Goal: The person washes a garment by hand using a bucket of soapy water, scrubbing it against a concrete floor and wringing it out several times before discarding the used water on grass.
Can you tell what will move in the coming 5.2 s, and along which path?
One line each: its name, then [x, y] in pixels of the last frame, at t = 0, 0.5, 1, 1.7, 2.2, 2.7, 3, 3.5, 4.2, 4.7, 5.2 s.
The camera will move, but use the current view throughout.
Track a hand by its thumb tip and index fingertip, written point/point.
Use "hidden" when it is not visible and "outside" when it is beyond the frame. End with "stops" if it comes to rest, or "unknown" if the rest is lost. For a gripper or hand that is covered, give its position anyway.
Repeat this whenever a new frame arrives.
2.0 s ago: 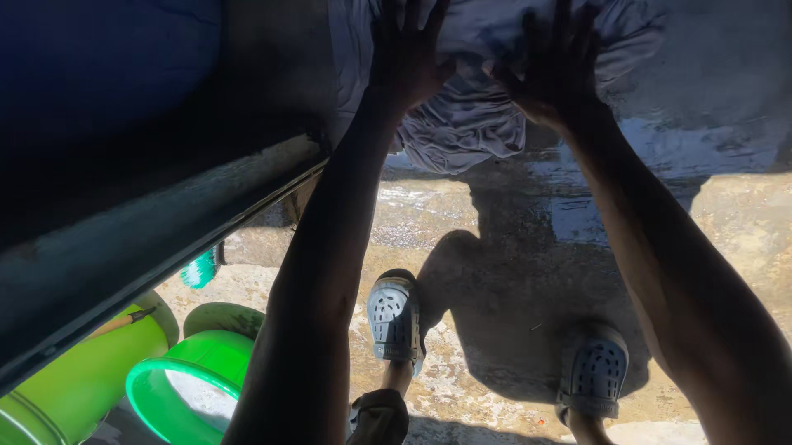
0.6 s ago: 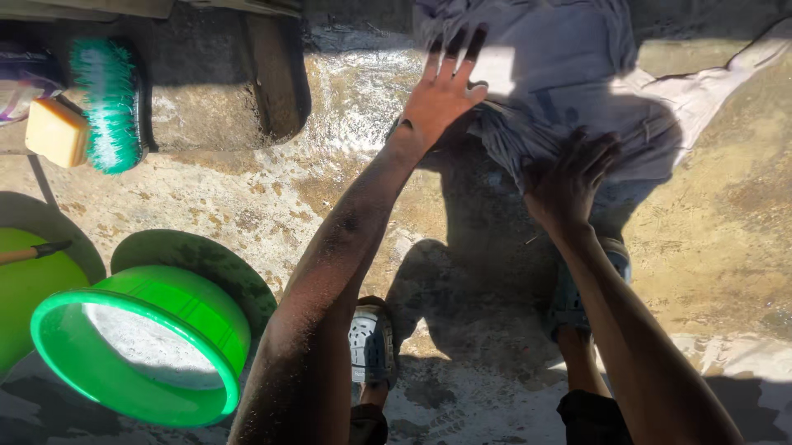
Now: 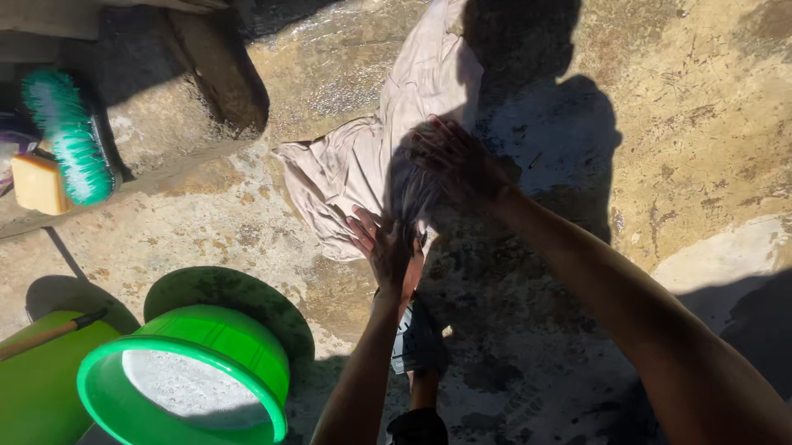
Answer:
pale grey wet garment: [396, 148] [641, 179] [762, 225] [723, 329] [589, 289] [702, 376] outside [615, 371] [516, 372] [497, 412] [378, 383]
left hand: [408, 224]/[398, 212] [668, 238]/[666, 206] outside [686, 300]/[696, 290] [543, 337]/[527, 318] [708, 440]/[709, 411] outside [591, 321]/[595, 313] [499, 412]/[500, 395] [446, 401]/[458, 395] [347, 396]/[352, 381]
right hand: [432, 173]/[410, 149] [758, 173]/[771, 143] outside [678, 350]/[701, 351] [608, 340]/[611, 324] [729, 434]/[735, 428] outside [587, 380]/[604, 377] [561, 410]/[565, 403] [466, 428]/[477, 425] [376, 398]/[366, 386]

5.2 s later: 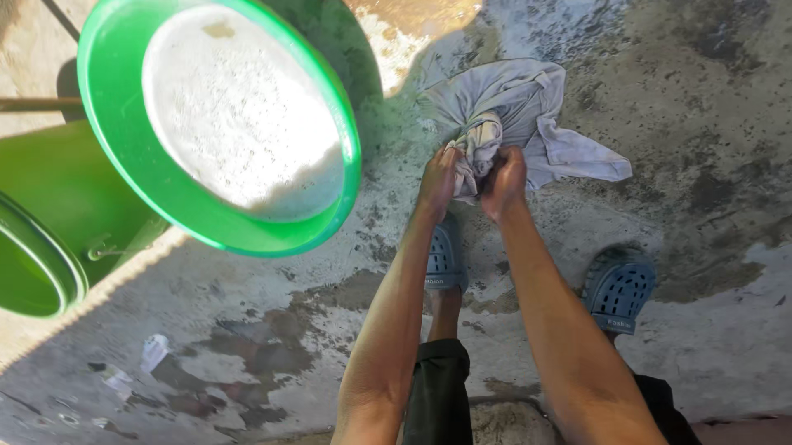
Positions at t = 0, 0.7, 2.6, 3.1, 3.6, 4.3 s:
pale grey wet garment: [501, 124] [140, 183] [306, 149] [125, 249] [178, 253] outside
left hand: [458, 156]/[460, 141] [148, 243]/[154, 211] [285, 173]/[288, 169] [92, 372]/[133, 356] [119, 272]/[152, 248] outside
right hand: [502, 144]/[482, 135] [159, 173]/[156, 163] [344, 135]/[341, 129] [170, 229]/[195, 229] [240, 270]/[235, 239] outside

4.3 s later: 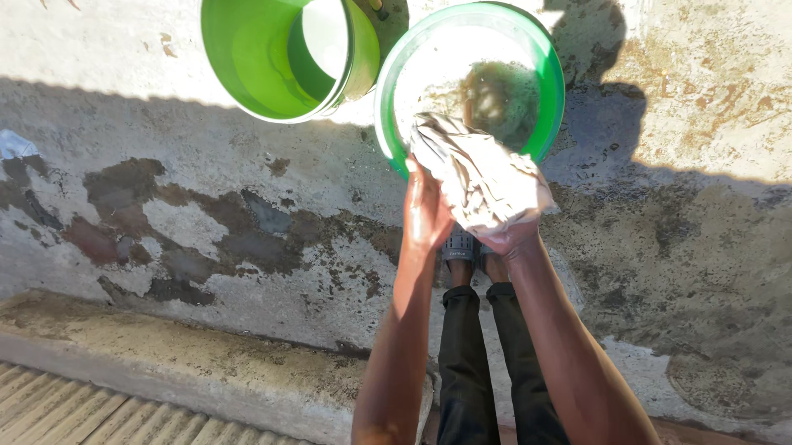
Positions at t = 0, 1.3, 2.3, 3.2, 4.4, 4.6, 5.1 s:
pale grey wet garment: [483, 177] [479, 109] [481, 178] [514, 140] [690, 74] outside outside
left hand: [419, 163]/[415, 130] [483, 122]/[461, 97] [509, 170]/[495, 120] [502, 148]/[467, 122] outside unknown
right hand: [527, 166]/[471, 153] [449, 171]/[475, 141] [479, 211]/[462, 205] [519, 186]/[532, 155] outside outside outside

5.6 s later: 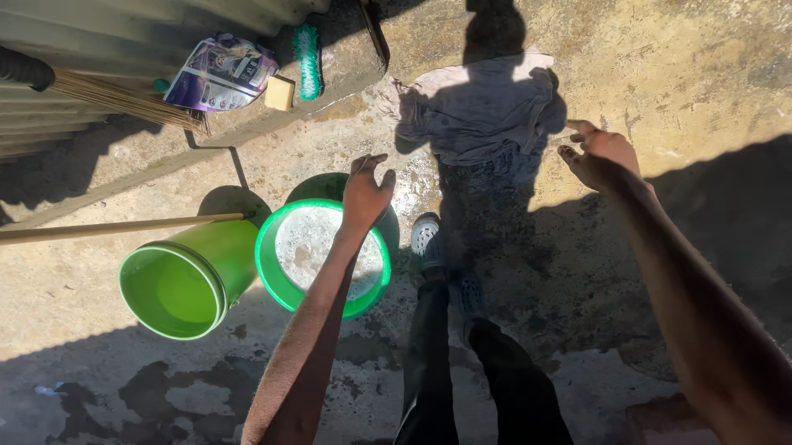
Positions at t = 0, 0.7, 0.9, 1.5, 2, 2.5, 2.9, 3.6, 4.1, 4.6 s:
pale grey wet garment: [476, 114] [479, 100] [480, 110] [374, 126] [372, 162] [458, 109] [573, 72] [423, 180] [560, 154] [545, 190]
left hand: [388, 173]/[380, 156] [449, 152]/[439, 115] [448, 125]/[443, 101] [330, 142]/[322, 132] [375, 205]/[364, 200] [451, 143]/[437, 133] [541, 93]/[543, 75] [433, 223]/[427, 218] [562, 179]/[552, 170] [488, 217]/[496, 206]
right hand: [561, 152]/[570, 123] [517, 155]/[509, 110] [518, 148]/[511, 113] [408, 123]/[400, 116] [411, 146]/[400, 149] [500, 66]/[490, 68] [648, 100]/[639, 90] [469, 187]/[458, 183] [650, 146]/[638, 142] [565, 230]/[572, 218]

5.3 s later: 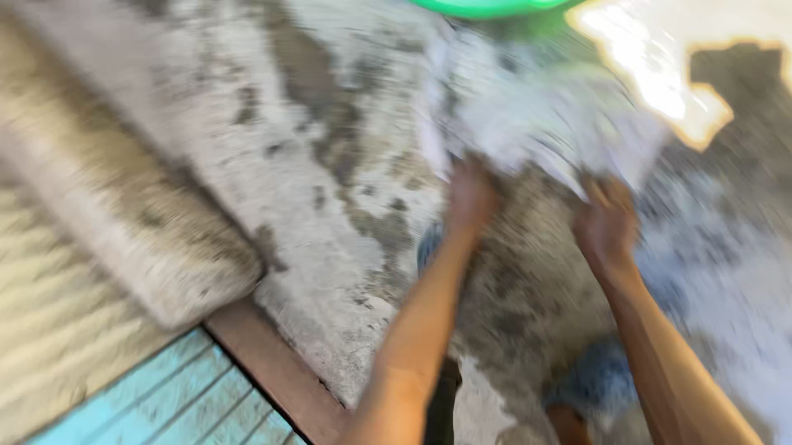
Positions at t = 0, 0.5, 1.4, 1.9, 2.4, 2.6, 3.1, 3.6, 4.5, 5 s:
pale grey wet garment: [538, 117] [556, 216] outside outside outside outside [483, 3] outside [472, 22] outside
left hand: [488, 178]/[480, 153] [552, 265]/[526, 245] outside outside outside outside outside outside outside outside
right hand: [578, 203]/[582, 176] [562, 262]/[544, 256] outside outside outside outside outside outside outside outside

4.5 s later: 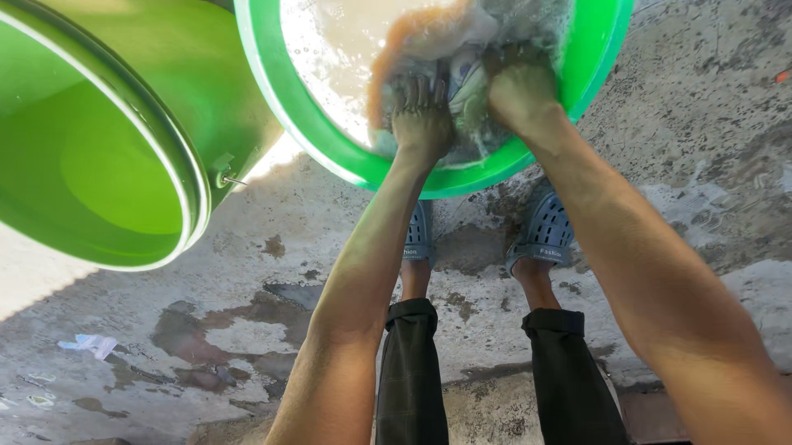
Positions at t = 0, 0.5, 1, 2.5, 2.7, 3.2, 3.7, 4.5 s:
pale grey wet garment: [464, 87] [433, 104] [415, 96] [439, 140] [430, 162] [439, 117] [451, 47] [480, 118]
left hand: [446, 105]/[438, 61] [443, 183]/[437, 173] [428, 107]/[414, 101] outside/[450, 346] unknown
right hand: [496, 86]/[494, 59] [500, 96]/[460, 114] [474, 296]/[451, 232] [540, 332]/[475, 214] unknown

